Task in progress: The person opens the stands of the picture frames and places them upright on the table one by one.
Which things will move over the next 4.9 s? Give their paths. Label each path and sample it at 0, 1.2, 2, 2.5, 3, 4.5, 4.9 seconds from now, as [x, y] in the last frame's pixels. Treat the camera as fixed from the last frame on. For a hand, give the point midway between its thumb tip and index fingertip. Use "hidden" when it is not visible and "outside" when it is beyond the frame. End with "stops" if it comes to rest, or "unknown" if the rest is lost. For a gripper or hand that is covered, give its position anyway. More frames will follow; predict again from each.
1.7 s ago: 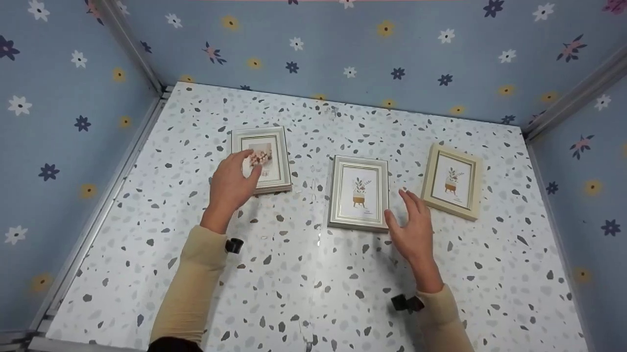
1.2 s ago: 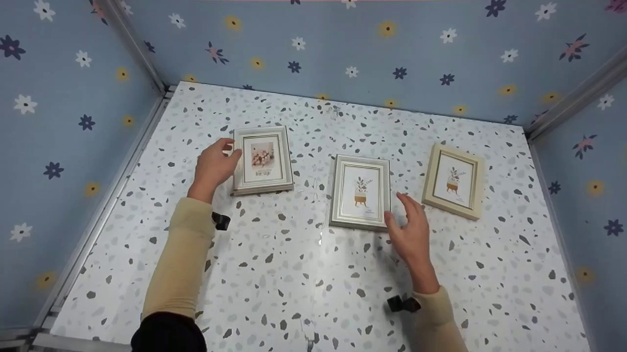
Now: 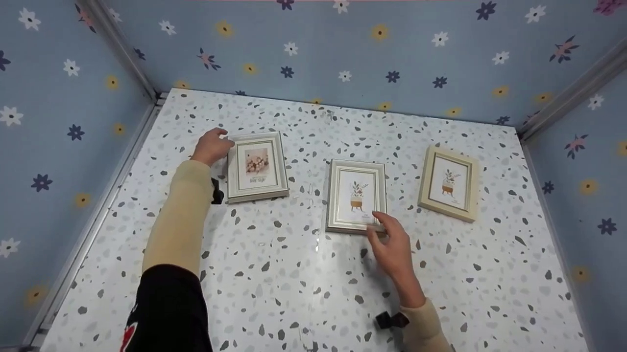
silver picture frame with pink bouquet photo: [257, 166] [257, 166] [255, 167] [255, 166] [258, 164] [283, 188] [294, 205]
left hand: [222, 133] [229, 140] [225, 142] [224, 136] [226, 126] [246, 143] [258, 153]
right hand: [363, 215] [369, 217] [387, 216] [396, 218] [399, 220] [386, 225] [368, 229]

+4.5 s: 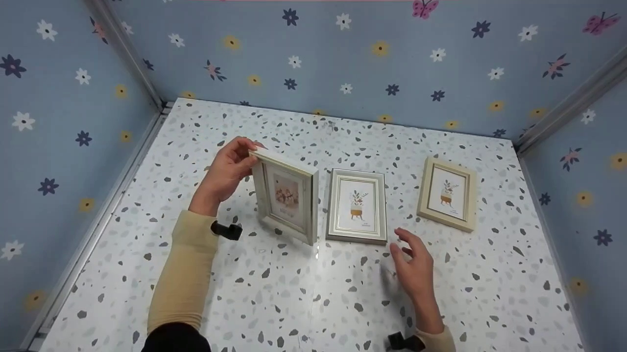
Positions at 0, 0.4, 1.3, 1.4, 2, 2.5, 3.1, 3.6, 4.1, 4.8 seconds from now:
silver picture frame with pink bouquet photo: [286, 195] [297, 211] [307, 235] [307, 237] [307, 244] [305, 245] [304, 246] [306, 246] [305, 240] [290, 227]
left hand: [251, 150] [262, 160] [281, 170] [283, 171] [287, 175] [286, 178] [286, 183] [287, 184] [283, 181] [258, 177]
right hand: [386, 233] [368, 237] [342, 234] [339, 235] [322, 242] [324, 242] [334, 240] [333, 239] [338, 237] [360, 231]

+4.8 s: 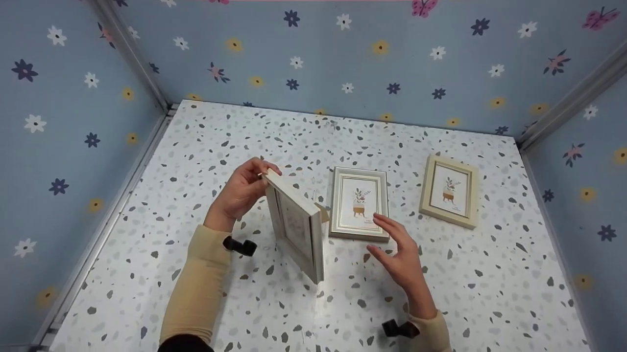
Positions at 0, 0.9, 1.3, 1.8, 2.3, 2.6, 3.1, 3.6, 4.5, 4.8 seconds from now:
silver picture frame with pink bouquet photo: [293, 223] [281, 192] [270, 180] [260, 173] stops
left hand: [261, 175] [242, 158] [230, 151] [220, 147] [216, 149] [216, 149] [208, 148] [251, 157] [326, 173] [328, 168]
right hand: [362, 227] [399, 224] [404, 226] [405, 226] [383, 234] [380, 233] [386, 231] [396, 226] [411, 225] [425, 224]

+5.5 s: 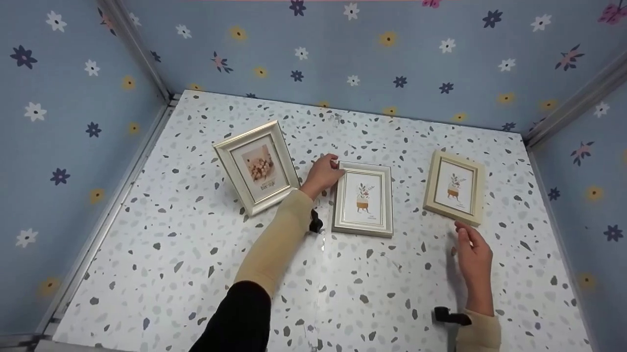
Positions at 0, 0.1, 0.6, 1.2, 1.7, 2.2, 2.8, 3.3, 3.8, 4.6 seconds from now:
silver picture frame with potted plant print: [363, 198] [363, 198] [364, 199] [365, 198] [367, 197] [369, 195] [366, 196] [365, 198] [361, 198] [356, 217]
left hand: [334, 160] [335, 160] [336, 165] [339, 162] [342, 157] [347, 151] [343, 154] [347, 158] [342, 163] [332, 163]
right hand: [451, 220] [451, 220] [442, 219] [438, 221] [430, 221] [408, 222] [391, 225] [392, 227] [400, 226] [407, 224]

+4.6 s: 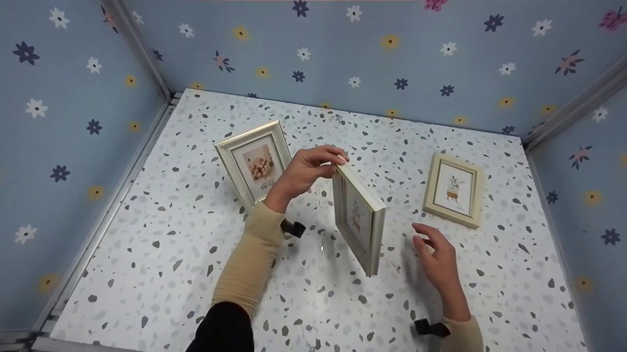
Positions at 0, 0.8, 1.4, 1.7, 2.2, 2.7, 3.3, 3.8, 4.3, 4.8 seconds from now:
silver picture frame with potted plant print: [357, 217] [345, 232] [339, 237] [338, 237] [335, 236] [336, 236] [340, 239] [341, 239] [339, 237] [344, 232]
left hand: [333, 164] [328, 169] [326, 170] [326, 170] [326, 172] [323, 172] [326, 177] [327, 177] [327, 174] [324, 172]
right hand: [407, 226] [393, 226] [361, 239] [356, 241] [355, 243] [362, 242] [374, 240] [374, 240] [369, 239] [385, 232]

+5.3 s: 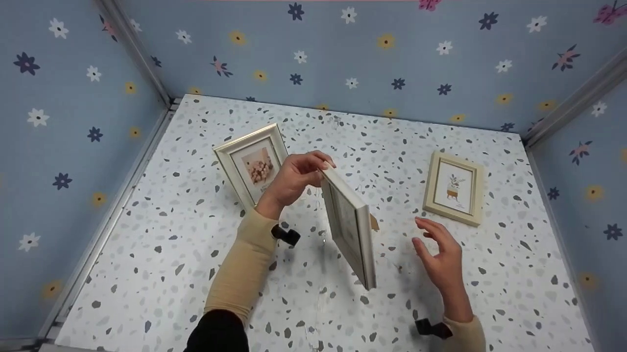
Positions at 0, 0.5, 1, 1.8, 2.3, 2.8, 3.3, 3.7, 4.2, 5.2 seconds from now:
silver picture frame with potted plant print: [348, 225] [360, 201] [360, 186] [359, 175] stops
left hand: [319, 169] [325, 163] [335, 151] [335, 141] [333, 137] [324, 145] [318, 165] [313, 190] [320, 208] [320, 217]
right hand: [407, 224] [414, 225] [391, 230] [364, 246] [376, 243] [405, 230] [438, 212] [460, 191] [476, 171] [465, 165]

